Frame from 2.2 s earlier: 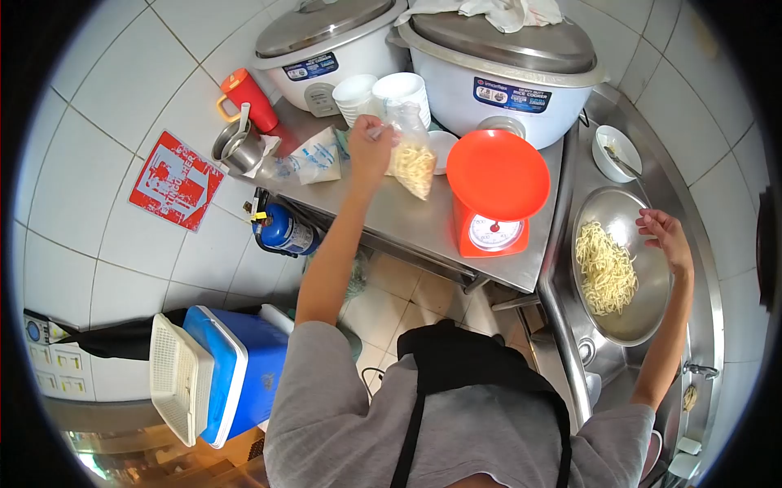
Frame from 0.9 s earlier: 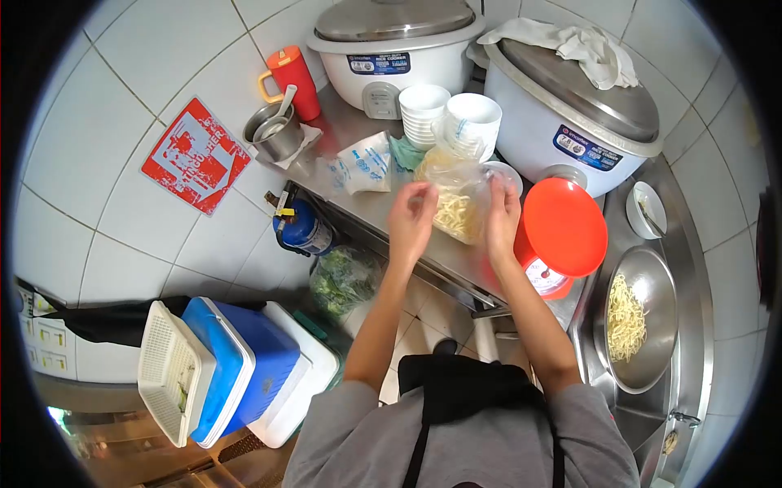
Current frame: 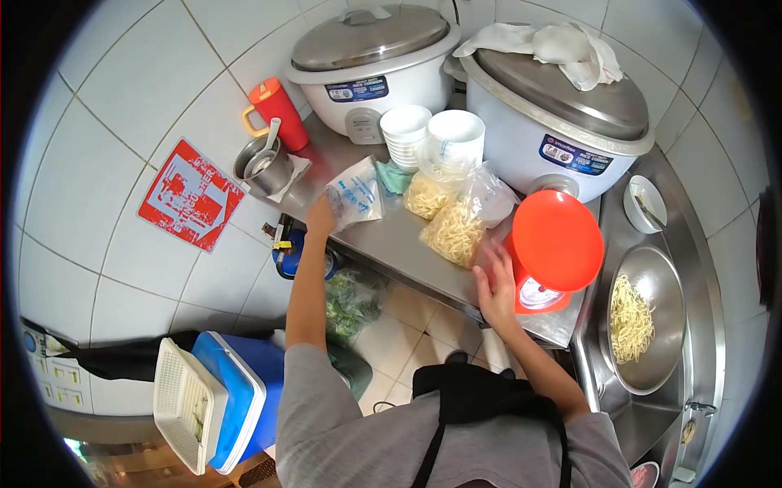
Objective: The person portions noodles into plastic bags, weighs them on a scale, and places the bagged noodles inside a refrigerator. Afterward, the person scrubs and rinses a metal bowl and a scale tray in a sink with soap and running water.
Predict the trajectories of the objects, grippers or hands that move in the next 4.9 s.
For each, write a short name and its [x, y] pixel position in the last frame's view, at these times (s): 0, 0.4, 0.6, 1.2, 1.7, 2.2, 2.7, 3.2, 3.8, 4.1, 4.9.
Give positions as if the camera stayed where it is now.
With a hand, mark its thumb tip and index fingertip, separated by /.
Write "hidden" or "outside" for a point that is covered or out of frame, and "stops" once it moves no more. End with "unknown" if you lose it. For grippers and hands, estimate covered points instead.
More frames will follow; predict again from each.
clear plastic bag: hidden hidden hidden [307, 148] [506, 212] [654, 256] [666, 294] [663, 292] [667, 260] [658, 265] [656, 270]
blue-printed pack of plastic bags: [353, 195] [331, 175] [342, 151] [335, 193] stops
left hand: [339, 204]/[327, 198] [330, 152]/[331, 146] [306, 124]/[304, 127] [301, 78]/[293, 88] [512, 138]/[482, 138] [666, 225]/[658, 222] [662, 266]/[655, 264] [646, 280]/[653, 275] [655, 262]/[659, 251] [650, 264]/[654, 240] [644, 270]/[650, 252]
right hand: [480, 270]/[485, 248] [463, 308]/[461, 297] [475, 319]/[471, 306] [493, 309]/[490, 296] [518, 178]/[509, 172] [675, 243]/[668, 237] [689, 297]/[685, 290] [680, 307]/[678, 291] [704, 311]/[705, 294] [684, 306]/[686, 296] [699, 320]/[701, 298]

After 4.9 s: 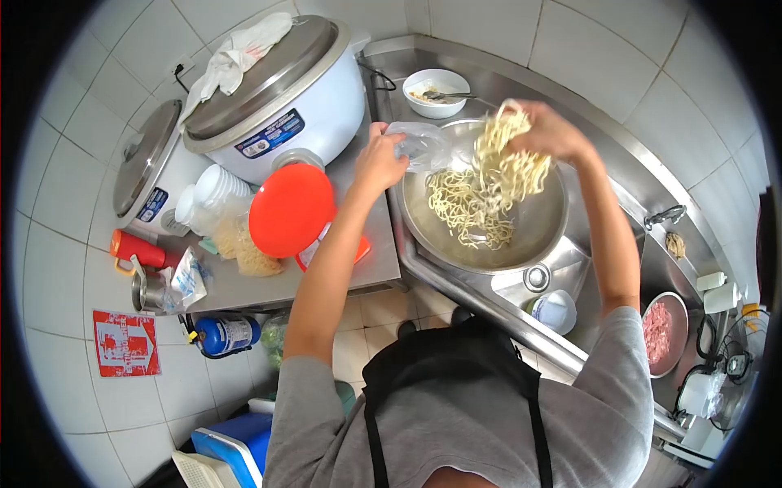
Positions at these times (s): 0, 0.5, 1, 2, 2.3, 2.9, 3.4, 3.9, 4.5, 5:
clear plastic bag: [422, 146] [461, 151] [477, 155] [471, 182] [467, 198] [509, 202] [535, 183] [487, 178] [391, 145] [341, 161]
handful of yellow noodles: [511, 156] [488, 198] hidden hidden hidden hidden hidden hidden hidden hidden
left hand: [402, 159]/[400, 138] [450, 167]/[459, 149] [465, 184]/[473, 148] [451, 166]/[447, 146] [472, 176]/[474, 152] [507, 182]/[515, 146] [542, 150]/[545, 95] [488, 152]/[496, 105] [374, 110]/[357, 76] [316, 138]/[302, 103]
right hand: [511, 148]/[496, 124] [480, 179]/[479, 171] [458, 165]/[456, 160] [506, 171]/[495, 157] [486, 166]/[475, 144] [513, 156]/[508, 143] [545, 186]/[555, 163] [527, 147]/[532, 136] [432, 134]/[432, 131] unknown

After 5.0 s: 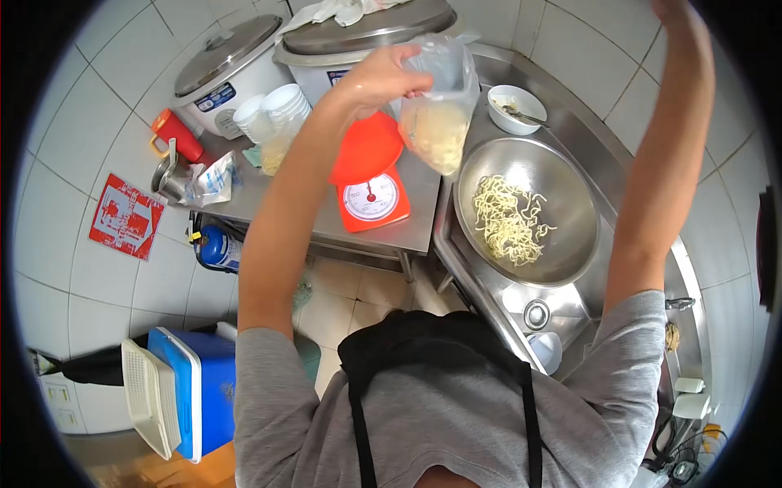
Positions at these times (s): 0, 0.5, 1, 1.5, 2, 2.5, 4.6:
clear plastic bag: [436, 116] [363, 103] [339, 115] [341, 116] [347, 119] [345, 126] [358, 123]
left hand: [428, 85]/[421, 55] [347, 61]/[346, 35] [294, 73]/[297, 55] [327, 138]/[287, 97] [361, 147]/[326, 107] [302, 82]/[301, 74] [323, 71]/[330, 61]

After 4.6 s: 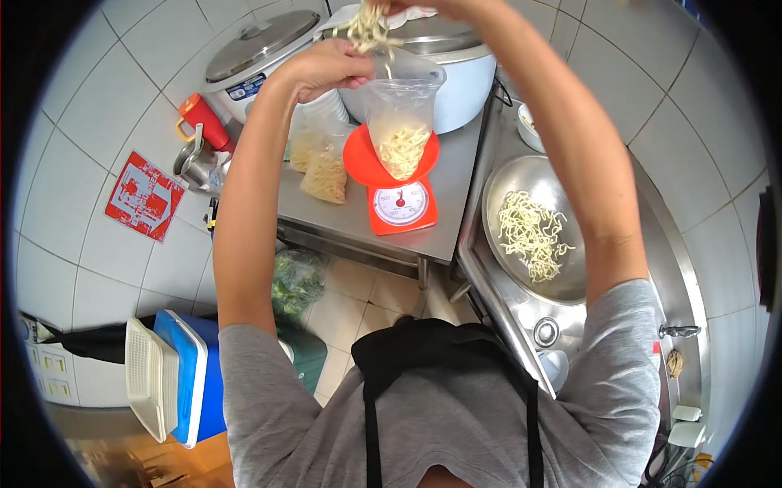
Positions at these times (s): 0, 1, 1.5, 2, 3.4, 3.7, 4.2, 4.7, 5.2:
clear plastic bag: [401, 128] [396, 127] [387, 123] [385, 121] [438, 166] [449, 236] [458, 244] [470, 254] [454, 265]
left hand: [372, 72]/[378, 63] [368, 65]/[363, 64] [352, 76]/[338, 82] [394, 154]/[351, 105] [449, 156]/[449, 146] [463, 226]/[462, 216] [470, 229]/[471, 218] [485, 234]/[482, 221] [472, 236]/[476, 232]
right hand: outside [406, 49]/[413, 44] [406, 33]/[402, 30] [416, 33]/[422, 37] [457, 113]/[448, 113] [468, 208]/[471, 204] [471, 238]/[453, 213] [513, 213]/[525, 232] [481, 229]/[473, 233]

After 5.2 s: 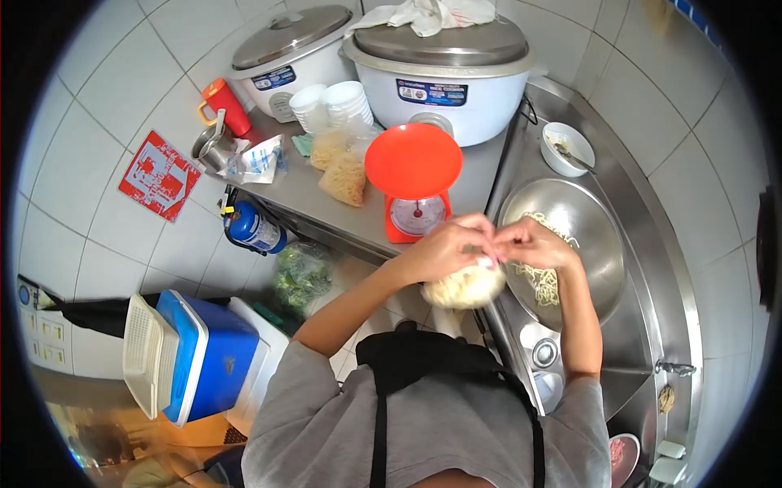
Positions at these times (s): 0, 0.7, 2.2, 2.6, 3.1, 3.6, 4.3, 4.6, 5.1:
clear plastic bag of noodles: [345, 177] [345, 177] [345, 177] [345, 177] [328, 171] [299, 198] [310, 197] [330, 199] [296, 190]
clear plastic bag: [464, 283] [475, 256] [478, 246] stops
left hand: [486, 259]/[490, 257] [472, 247]/[473, 245] [468, 241]/[471, 228] [335, 159]/[322, 150] [308, 156]/[310, 152] [289, 161]/[290, 150] [330, 186]/[337, 180] [339, 189]/[348, 176] [308, 188]/[316, 179]
right hand: [496, 253]/[487, 256] [472, 260]/[476, 258] [483, 226]/[490, 223] [467, 243]/[485, 216] [319, 196]/[318, 159] [283, 168]/[299, 165] [290, 155]/[297, 160] [326, 195]/[333, 183] [328, 164]/[327, 180]

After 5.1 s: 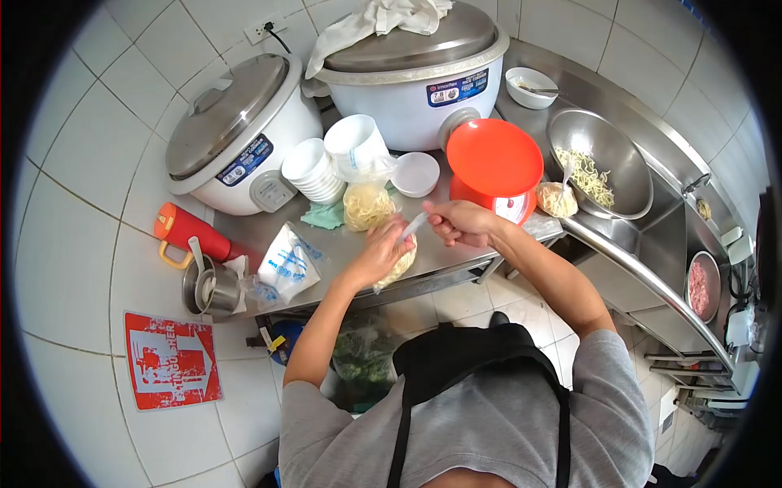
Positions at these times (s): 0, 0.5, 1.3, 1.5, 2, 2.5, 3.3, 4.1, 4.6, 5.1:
clear plastic bag of noodles: [397, 259] [465, 319] [416, 240] [416, 235] [415, 242] [411, 241] [413, 249] stops
clear plastic bag of noodles: [368, 203] [368, 203] [368, 203] [368, 203] [368, 203] [368, 203] [350, 219] [377, 244] [381, 251] [360, 207]
left hand: [414, 246]/[409, 232] [408, 292]/[414, 284] [410, 231]/[408, 227] [413, 234]/[411, 230] [412, 231]/[411, 237] [412, 234]/[409, 236] [358, 217]/[335, 213] [374, 232]/[367, 222] [378, 237]/[371, 225] [343, 216]/[341, 211]
right hand: [426, 205]/[442, 221] [414, 289]/[407, 300] [418, 244]/[416, 233] [421, 240]/[419, 235] [421, 236]/[419, 234] [420, 237]/[420, 237] [344, 206]/[343, 190] [354, 222]/[350, 211] [371, 249]/[377, 237] [362, 217]/[367, 235]

